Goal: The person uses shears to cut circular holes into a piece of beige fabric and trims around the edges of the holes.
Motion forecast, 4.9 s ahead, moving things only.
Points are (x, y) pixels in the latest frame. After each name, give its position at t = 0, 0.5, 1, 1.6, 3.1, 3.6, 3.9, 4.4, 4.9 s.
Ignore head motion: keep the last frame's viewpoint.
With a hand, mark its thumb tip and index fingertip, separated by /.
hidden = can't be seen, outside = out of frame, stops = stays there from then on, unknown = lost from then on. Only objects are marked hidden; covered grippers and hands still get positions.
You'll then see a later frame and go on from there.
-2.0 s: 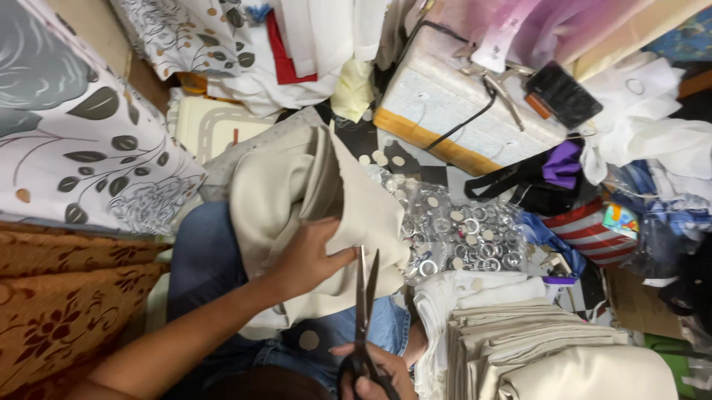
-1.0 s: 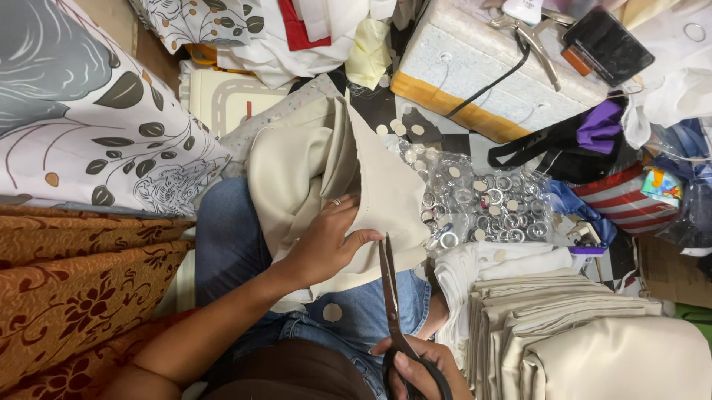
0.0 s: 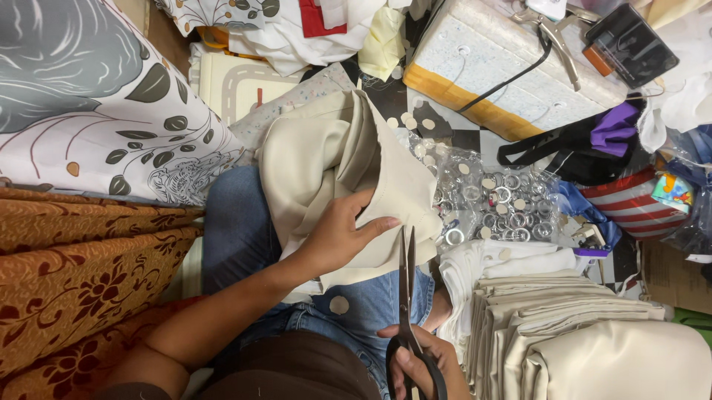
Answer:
black-handled metal shears: (405, 320) (401, 312) (402, 311) (403, 311) (419, 310) (447, 316) (456, 311) (462, 303) (470, 301)
beige fabric piece: (352, 183) (348, 181) (346, 180) (343, 180) (341, 178) (338, 179) (338, 179) (330, 183) (329, 180)
left hand: (397, 219)/(400, 197) (394, 220)/(398, 208) (392, 207)/(380, 231) (385, 215)/(344, 230) (383, 224)/(336, 232) (386, 236)/(341, 238) stops
right hand: (396, 348)/(377, 334) (391, 339)/(376, 327) (385, 337)/(380, 327) (387, 340)/(384, 331) (411, 347)/(404, 331) (438, 353)/(433, 328) (455, 348)/(449, 334) (465, 338)/(461, 332) (473, 337)/(464, 316)

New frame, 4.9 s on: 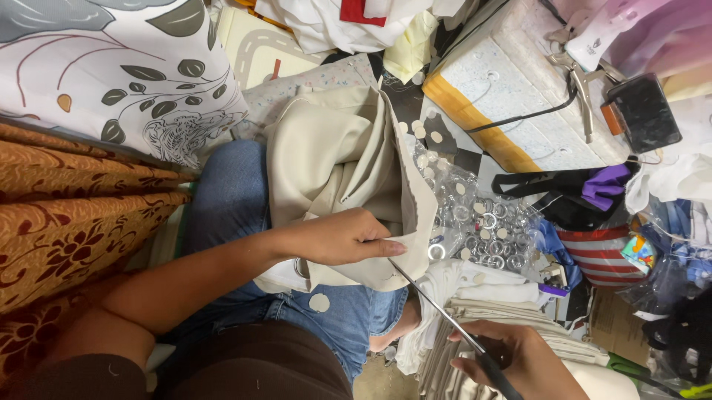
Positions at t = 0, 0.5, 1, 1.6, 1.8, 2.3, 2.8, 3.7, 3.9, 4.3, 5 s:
black-handled metal shears: (458, 329) (468, 324) (474, 321) (459, 309) (457, 309) (463, 309) (463, 312) (446, 313) (444, 312) (440, 307) (431, 310)
beige fabric piece: (352, 183) (363, 184) (368, 193) (365, 186) (362, 186) (357, 187) (356, 187) (355, 186) (357, 189) (363, 191) (373, 197)
left hand: (403, 251)/(355, 242) (405, 257)/(360, 243) (409, 273)/(364, 256) (419, 258)/(374, 243) (416, 258)/(374, 243) (422, 253)/(378, 238) (424, 248)/(378, 234) (421, 229)/(372, 227) (420, 222)/(371, 225) (416, 210)/(375, 226) (426, 226)/(448, 236)
right hand: (456, 366)/(449, 342) (473, 359)/(471, 330) (485, 352)/(491, 345) (499, 344)/(485, 307) (501, 347)/(483, 307) (508, 358)/(492, 315) (504, 355)/(489, 316) (456, 341)/(466, 317) (447, 342)/(460, 317) (429, 335)/(455, 311) (414, 335)/(439, 321)

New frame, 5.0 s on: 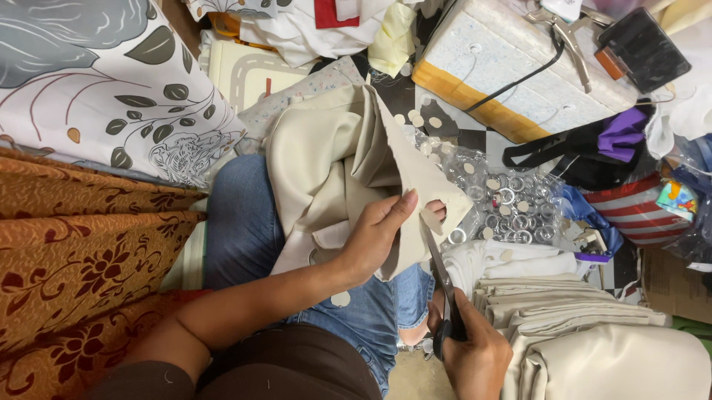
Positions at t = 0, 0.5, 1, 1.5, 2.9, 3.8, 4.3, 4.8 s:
black-handled metal shears: (447, 284) (442, 288) (430, 294) (475, 293) (372, 241) (397, 307) (400, 303) (401, 295)
beige fabric piece: (362, 178) (369, 181) (371, 186) (376, 185) (347, 147) (338, 151) stops
left hand: (415, 195)/(442, 204) (426, 206)/(452, 207) (425, 207)/(451, 212) (414, 211)/(433, 213) (372, 189)/(371, 166) (360, 236)/(344, 239) (357, 233)/(346, 231) (351, 217)/(355, 210)
right hand: (435, 312)/(456, 293) (420, 309)/(447, 297) (409, 313)/(421, 293) (475, 307)/(460, 278) (351, 235)/(375, 215) (394, 332)/(384, 334) (394, 334)/(394, 340) (393, 328)/(389, 319)

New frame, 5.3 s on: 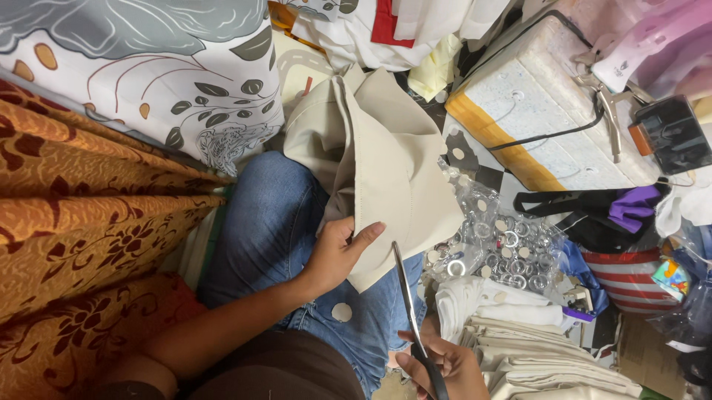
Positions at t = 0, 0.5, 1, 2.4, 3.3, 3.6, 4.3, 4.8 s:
black-handled metal shears: (414, 322) (417, 318) (422, 312) (492, 282) (507, 272) (500, 259) (491, 261) (486, 267)
beige fabric piece: (376, 172) (376, 170) (379, 169) (385, 170) (397, 177) (396, 179) (389, 171) (383, 166)
left hand: (380, 227)/(363, 247) (381, 226)/(351, 246) (380, 226)/(354, 246) (405, 221)/(361, 227) (410, 237)/(367, 237) (410, 228)/(369, 230) (424, 214)/(378, 217) (420, 205)/(377, 214)
right hand: (397, 356)/(396, 340) (405, 347)/(403, 334) (413, 351)/(414, 314) (497, 316)/(497, 285) (559, 289)/(526, 287) (583, 269)/(522, 258) (526, 282)/(522, 253) (516, 293)/(511, 262)

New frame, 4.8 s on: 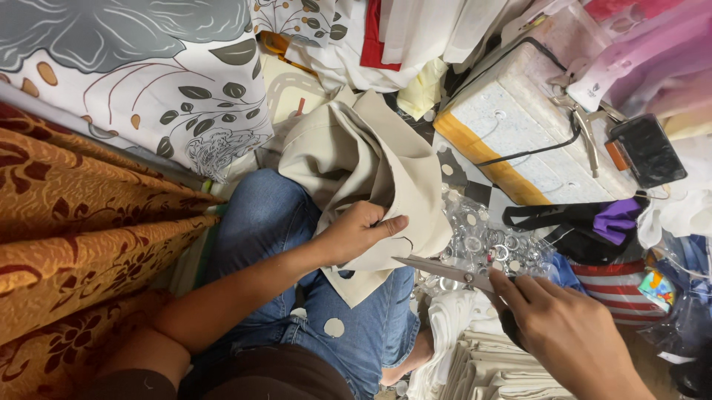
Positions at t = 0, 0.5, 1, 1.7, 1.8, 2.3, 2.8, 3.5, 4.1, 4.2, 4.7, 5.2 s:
black-handled metal shears: (471, 279) (466, 293) (456, 304) (444, 320) (442, 319) (430, 316) (421, 317) (430, 271) (415, 272) (425, 260) (374, 296) (367, 310)
beige fabric piece: (370, 183) (368, 185) (367, 187) (376, 186) (378, 186) (382, 188) (388, 188) (372, 202) (383, 206) (396, 186) (351, 211) (347, 203)
left hand: (406, 220)/(365, 230) (403, 219)/(362, 229) (399, 217)/(383, 244) (396, 216)/(414, 228) (397, 216)/(415, 231) (410, 229)/(425, 242) (418, 235)/(430, 246) (396, 260)/(379, 274) (431, 129)/(438, 125) (455, 127)/(466, 109) (339, 213)/(305, 192) (358, 214)/(334, 220)
right hand: (499, 304)/(494, 273) (480, 316)/(480, 288) (460, 324)/(469, 305) (434, 338)/(453, 318) (432, 345)/(452, 319) (411, 340)/(436, 322) (397, 336)/(423, 324) (405, 274)/(424, 257) (390, 277)/(410, 262) (392, 265)/(415, 250) (347, 308)/(367, 293) (345, 320)/(372, 312)

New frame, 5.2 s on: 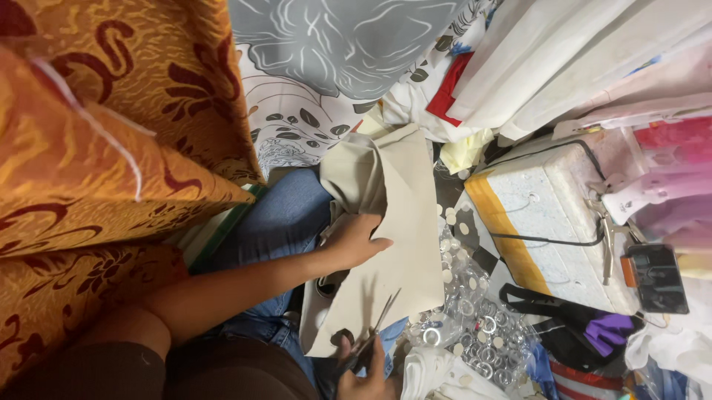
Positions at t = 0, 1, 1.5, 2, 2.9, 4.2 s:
black-handled metal shears: (370, 336) (389, 330) (394, 329) (388, 318) (399, 306) (454, 268)
left hand: (390, 242)/(367, 239) (370, 245)/(368, 218) (372, 224)/(378, 205) (373, 215)/(339, 228) (371, 217)/(364, 235) (366, 223)/(335, 229)
right hand: (347, 337)/(374, 338) (374, 348)/(372, 362) (376, 356)/(370, 341) (368, 341)/(366, 321) (382, 337)/(382, 315) (466, 309)/(470, 293)

